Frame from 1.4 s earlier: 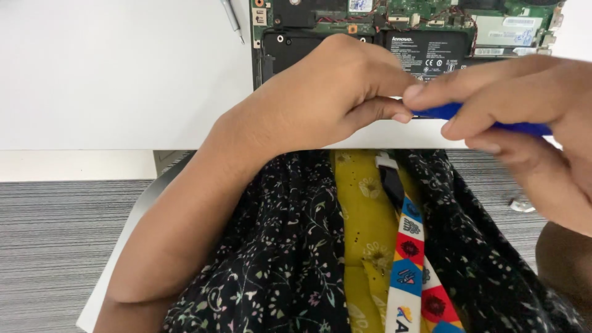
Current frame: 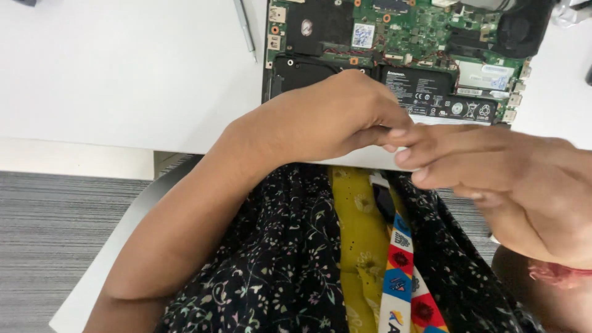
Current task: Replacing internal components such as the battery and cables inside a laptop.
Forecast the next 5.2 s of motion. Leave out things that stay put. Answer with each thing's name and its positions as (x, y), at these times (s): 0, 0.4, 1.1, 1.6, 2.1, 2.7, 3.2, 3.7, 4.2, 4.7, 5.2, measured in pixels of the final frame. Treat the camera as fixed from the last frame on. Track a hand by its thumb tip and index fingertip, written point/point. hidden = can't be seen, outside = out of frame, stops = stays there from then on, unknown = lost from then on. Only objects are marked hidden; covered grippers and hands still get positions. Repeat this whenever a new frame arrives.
blue-handled screwdriver: hidden (432, 155) (428, 135) (465, 158) (464, 151) (453, 145) (460, 121) (467, 99) (474, 78) (493, 74) (503, 61)
opened Lenovo laptop: (396, 51) (396, 51) (396, 51) (396, 51) (396, 51) (396, 51) (403, 68) (419, 14) (449, 5) stops
left hand: (396, 144)/(403, 130) (392, 146)/(401, 121) (394, 151)/(406, 122) (396, 151)/(406, 128) (396, 148)/(405, 129) (392, 140)/(414, 130) (359, 164)/(377, 100) (373, 121)/(389, 54) (378, 112)/(403, 55) (390, 101)/(408, 52) (429, 101)/(427, 80)
right hand: (449, 168)/(428, 161) (450, 158)/(424, 151) (452, 133)/(443, 118) (437, 161)/(433, 132) (429, 158)/(438, 131) (452, 164)/(443, 159) (433, 175)/(421, 170) (458, 82)/(454, 82) (429, 95)/(461, 62) (458, 90)/(506, 61) (473, 81)/(506, 58)

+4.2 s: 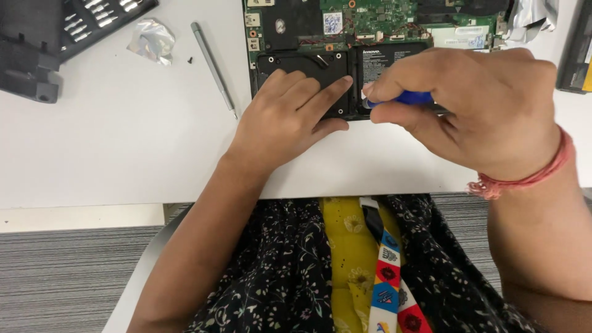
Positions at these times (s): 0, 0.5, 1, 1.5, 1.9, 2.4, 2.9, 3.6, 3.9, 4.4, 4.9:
blue-handled screwdriver: (402, 98) (416, 94) (419, 83) (415, 102) (422, 116) (415, 119) (416, 118) (417, 117) (400, 116) (402, 108) (451, 100)
left hand: (341, 130)/(348, 78) (348, 119)/(351, 76) (381, 117)/(376, 97) (386, 122)/(390, 92) (388, 127)/(392, 101) (392, 126)/(397, 99) (394, 118)/(403, 94) outside outside outside outside
right hand: (368, 117)/(387, 85) (389, 111)/(425, 81) (397, 104)/(422, 79) (423, 90)/(444, 81) (415, 116)/(416, 100) (430, 98)/(431, 103) (532, 107)/(479, 133) outside/(503, 146) (582, 84)/(496, 138) (589, 103)/(506, 126) outside/(573, 101)

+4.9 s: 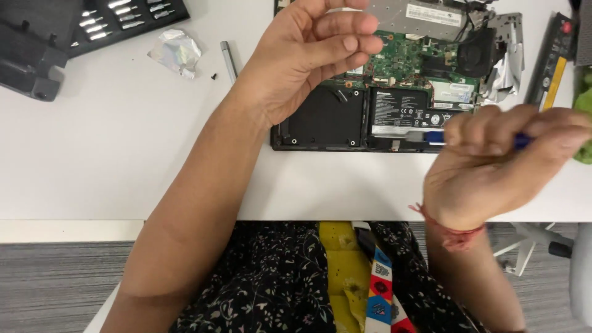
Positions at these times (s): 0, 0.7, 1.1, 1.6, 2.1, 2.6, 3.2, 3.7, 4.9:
blue-handled screwdriver: (440, 137) (452, 160) (445, 157) (435, 162) (439, 158) (537, 166) (500, 165) hidden (481, 183)
left hand: (352, 38)/(363, 13) (348, 86)/(379, 80) (349, 87)/(379, 83) (351, 87)/(381, 82) (353, 90)/(385, 83) (372, 73)/(394, 69) (378, 66)/(398, 40) (394, 91)/(426, 40) (408, 102)/(448, 53)
right hand: (588, 148)/(536, 143) (416, 153)/(421, 135) (414, 152)/(420, 145) (402, 156)/(408, 150) (407, 150)/(410, 144) (524, 152)/(532, 130) (546, 168)/(539, 171) unknown

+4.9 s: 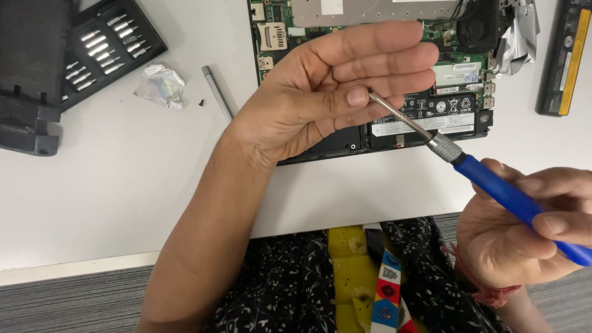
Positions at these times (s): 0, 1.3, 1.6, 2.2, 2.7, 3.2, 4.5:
blue-handled screwdriver: (476, 171) (470, 150) (479, 139) (497, 117) (472, 122) (468, 125) (461, 137)
tiny screw: (371, 93) (375, 79) (383, 86) (399, 82) (376, 104) (371, 108) (383, 114)
left hand: (368, 98)/(408, 32) (375, 102)/(405, 43) (369, 100)/(402, 37) (273, 19)/(279, 12) (269, 23)/(271, 26) (265, 39)/(273, 41) (268, 107)/(270, 106)
right hand: (537, 241)/(551, 209) (516, 207)/(528, 184) (533, 186)/(520, 179) (550, 155)/(534, 148) (532, 143)/(514, 137) (533, 148)/(512, 138) (492, 156)/(493, 149)

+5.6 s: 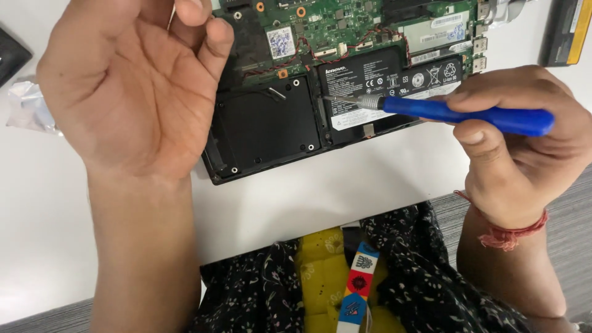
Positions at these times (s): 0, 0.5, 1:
left hand: (252, 90)/(253, 87) (262, 90)/(264, 87) (267, 92)/(267, 87)
right hand: (459, 120)/(466, 112) (472, 135)/(481, 117) (459, 146)/(472, 127)

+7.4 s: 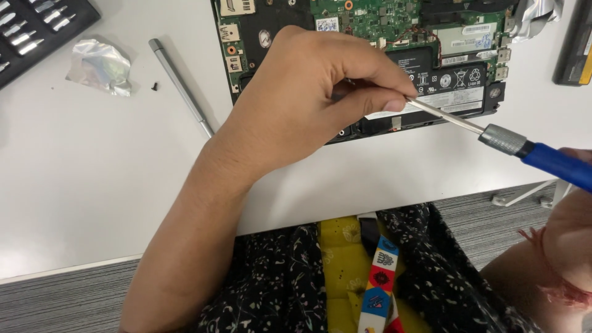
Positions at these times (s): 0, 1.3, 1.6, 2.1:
blue-handled screwdriver: (532, 154) (511, 134) (475, 101) (467, 89)
tiny screw: (408, 98) (404, 91) (374, 80) (367, 72)
left hand: (398, 95)/(408, 86) (361, 31)/(360, 22) (306, 4)/(314, 7) (293, 6)/(302, 23)
right hand: outside/(570, 191) outside/(555, 153) (572, 125)/(532, 119) (546, 109)/(520, 109)

